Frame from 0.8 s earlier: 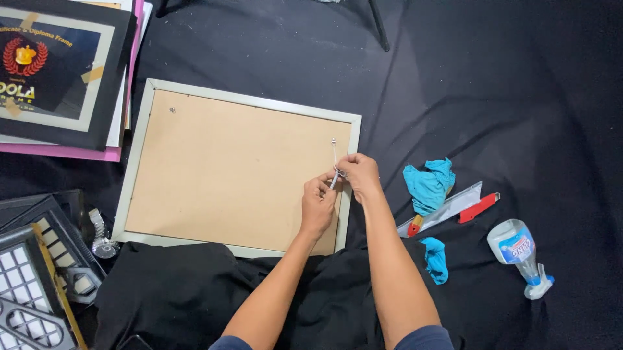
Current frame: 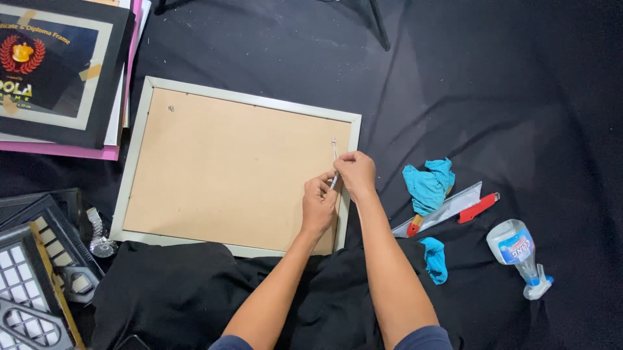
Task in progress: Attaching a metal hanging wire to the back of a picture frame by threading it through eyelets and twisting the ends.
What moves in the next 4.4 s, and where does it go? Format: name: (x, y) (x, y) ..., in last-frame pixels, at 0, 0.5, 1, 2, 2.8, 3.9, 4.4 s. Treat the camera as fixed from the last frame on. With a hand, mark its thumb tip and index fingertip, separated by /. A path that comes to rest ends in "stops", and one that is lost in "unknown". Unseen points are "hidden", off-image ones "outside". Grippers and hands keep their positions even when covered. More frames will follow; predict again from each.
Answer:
right hand: (337, 166)/(339, 161) (336, 167)/(339, 168) (337, 166)/(340, 164) (346, 170)/(348, 167) (359, 149)/(358, 150) (344, 170)/(344, 167) (342, 163)/(343, 157)

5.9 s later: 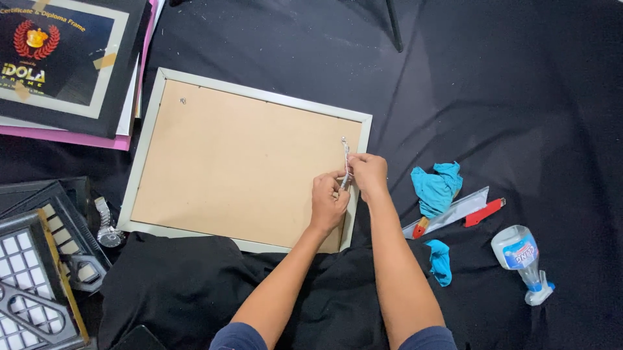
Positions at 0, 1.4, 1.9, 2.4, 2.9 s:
right hand: (348, 162)/(345, 158) (358, 154)/(359, 151) (350, 166)/(348, 162) (349, 163)/(346, 161) (340, 170)/(343, 169)

